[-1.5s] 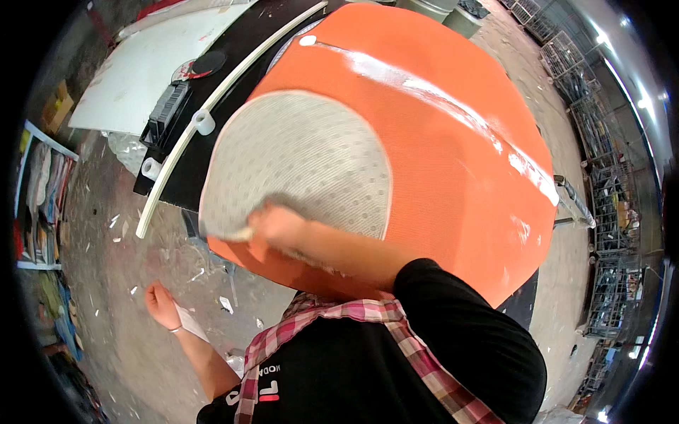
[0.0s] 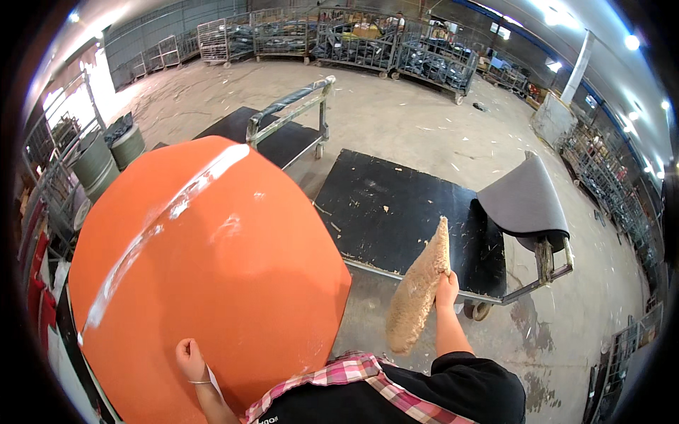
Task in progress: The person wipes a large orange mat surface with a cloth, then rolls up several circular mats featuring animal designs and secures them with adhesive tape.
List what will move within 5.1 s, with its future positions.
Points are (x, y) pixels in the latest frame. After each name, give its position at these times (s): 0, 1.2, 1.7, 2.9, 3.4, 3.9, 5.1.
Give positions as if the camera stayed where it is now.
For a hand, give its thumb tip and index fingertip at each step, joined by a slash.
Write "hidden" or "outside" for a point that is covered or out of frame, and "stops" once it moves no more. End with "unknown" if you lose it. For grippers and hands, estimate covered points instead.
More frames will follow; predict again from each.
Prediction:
beige fluffy rug scrap with dotted grey backing: (418, 288) (376, 186) (275, 139) (221, 184) (261, 174) (240, 170) (281, 170)
left hand: (191, 341)/(192, 342) (224, 321)/(221, 324) (231, 326)/(231, 328) (246, 323)/(245, 324) (249, 318)/(247, 319) (241, 324)/(240, 325) (243, 324)/(241, 324)
right hand: (442, 273)/(441, 270) (386, 164)/(380, 162) (280, 126)/(275, 124) (195, 210)/(192, 207) (241, 170)/(242, 167) (213, 184)/(213, 181) (269, 135)/(269, 138)

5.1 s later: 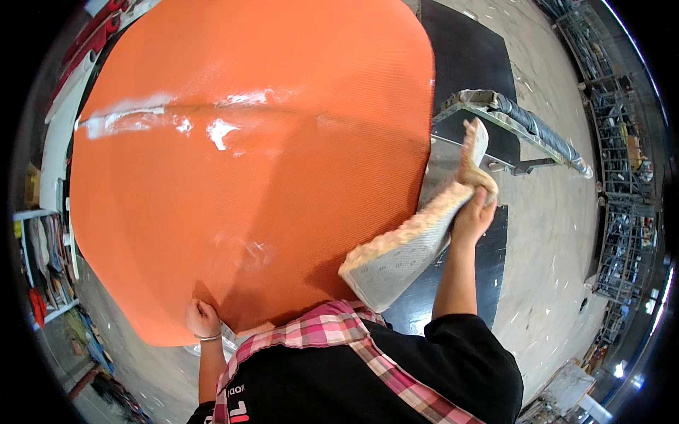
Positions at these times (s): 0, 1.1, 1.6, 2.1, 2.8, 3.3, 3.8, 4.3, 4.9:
beige fluffy rug scrap with dotted grey backing: (419, 242) (384, 170) (381, 166) (373, 205) (382, 168) (233, 118) (365, 149) (219, 105) (314, 139)
left hand: (199, 302)/(198, 299) (196, 300)/(194, 296) (198, 300)/(197, 297) (203, 306)/(201, 304) (211, 307)/(209, 307) (214, 310)/(211, 308) (218, 309)/(216, 310) stops
right hand: (477, 187)/(473, 181) (410, 100)/(416, 109) (399, 93)/(405, 102) (328, 132)/(344, 133) (322, 136)/(342, 126) (165, 115)/(177, 102) (318, 134)/(330, 123) (152, 106)/(161, 98) (257, 137)/(268, 125)

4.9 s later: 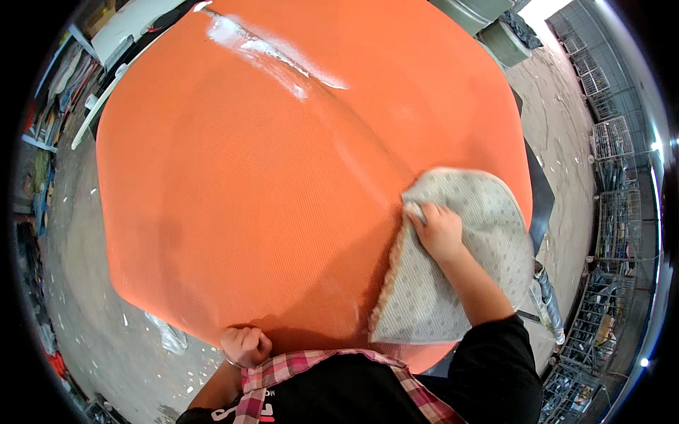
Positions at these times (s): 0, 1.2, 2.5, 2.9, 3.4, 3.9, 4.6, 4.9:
beige fluffy rug scrap with dotted grey backing: (454, 257) (415, 207) (466, 292) (352, 324) (282, 337) (168, 220) (154, 153) (163, 263)
left hand: (260, 332)/(258, 333) (257, 333)/(257, 333) (250, 306)/(247, 308) (244, 318)/(243, 313) (127, 309)/(127, 308) (112, 280)/(113, 280) (92, 203)/(92, 202) (98, 170)/(100, 169)
right hand: (406, 214)/(422, 212) (357, 150)/(372, 147) (452, 241)/(456, 240) (278, 333)/(291, 327) (229, 304)/(245, 308) (120, 230)/(126, 221) (121, 155)/(129, 148) (158, 204)/(173, 212)

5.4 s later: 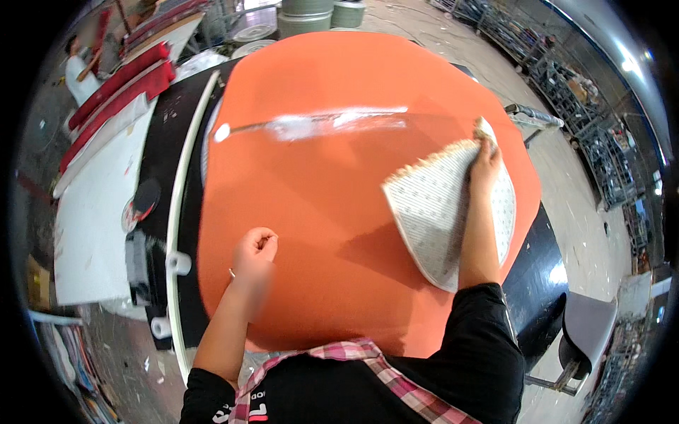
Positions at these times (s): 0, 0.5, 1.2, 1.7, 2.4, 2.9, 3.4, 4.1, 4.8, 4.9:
beige fluffy rug scrap with dotted grey backing: (454, 206) (421, 160) (384, 156) (365, 148) (360, 148) (463, 182) (361, 141) (312, 139) (290, 146) (303, 155)
left hand: (279, 239)/(280, 238) (336, 170)/(341, 175) (335, 171)/(337, 174) (361, 182)/(363, 186) (364, 182)/(366, 189) (359, 188)/(361, 194) (352, 186)/(356, 189) (297, 172)/(300, 181) (283, 170)/(285, 178) (310, 176)/(312, 184)
right hand: (488, 144)/(487, 143) (397, 113)/(407, 110) (350, 133)/(355, 130) (318, 136)/(327, 136) (309, 138)/(319, 138) (440, 139)/(447, 143) (323, 141)/(333, 141) (263, 118)/(274, 115) (245, 136)/(255, 130) (269, 143)/(276, 137)

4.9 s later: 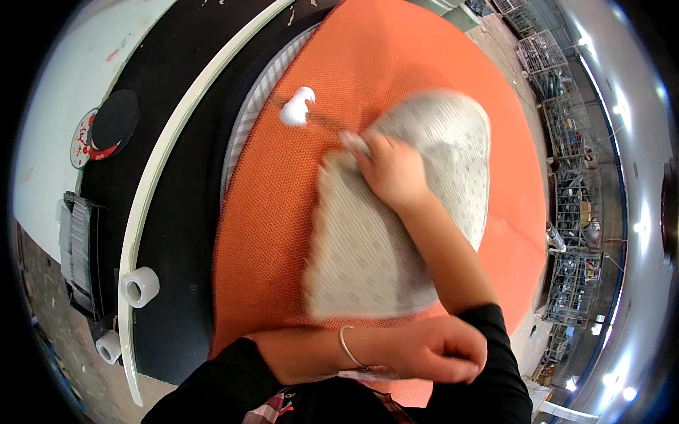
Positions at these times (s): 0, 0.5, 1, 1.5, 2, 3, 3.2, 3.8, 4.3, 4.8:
beige fluffy rug scrap with dotted grey backing: (397, 210) (387, 138) (399, 194) (344, 157) (404, 204) (411, 208) (385, 178) (389, 202) (415, 204) (469, 265)
left hand: (469, 365)/(464, 372) (475, 378)/(466, 382) (479, 370)/(471, 373) (455, 378)/(443, 387) (477, 402)/(467, 405) (457, 402)/(445, 396) (452, 404)/(440, 399) (464, 413)/(450, 412) (429, 384)/(423, 386) (437, 359)/(429, 359)
right hand: (353, 152)/(367, 149) (353, 77)/(367, 61) (343, 178)/(352, 161) (277, 93)/(296, 89) (335, 167)/(350, 161) (345, 138)/(360, 138) (324, 96)/(341, 98) (303, 153)/(322, 148) (373, 157)/(375, 157) (473, 209)/(470, 210)

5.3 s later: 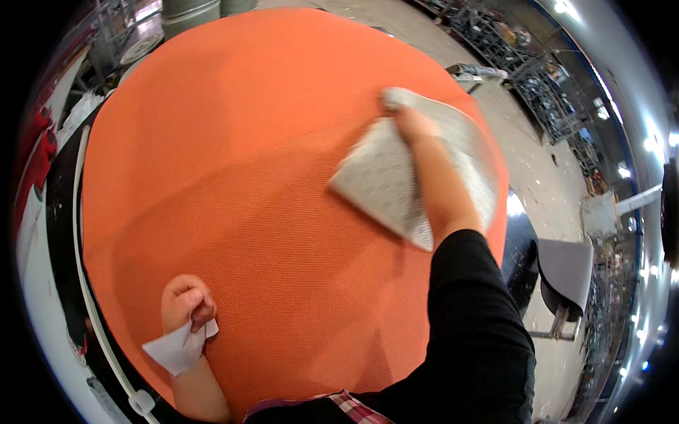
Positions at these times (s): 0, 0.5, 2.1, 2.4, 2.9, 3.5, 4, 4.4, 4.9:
beige fluffy rug scrap with dotted grey backing: (419, 170) (377, 237) (437, 122) (452, 129) (451, 221) (326, 338) (278, 373) outside hidden
left hand: (193, 289)/(201, 305) (165, 237)/(175, 246) (283, 300)/(286, 301) (304, 280)/(301, 282) (306, 248)/(304, 251) outside outside outside outside
right hand: (391, 115)/(393, 117) (302, 240)/(314, 230) (421, 87)/(416, 87) (438, 87)/(441, 91) (409, 247)/(412, 233) (250, 362)/(253, 331) (241, 396)/(242, 386) unknown

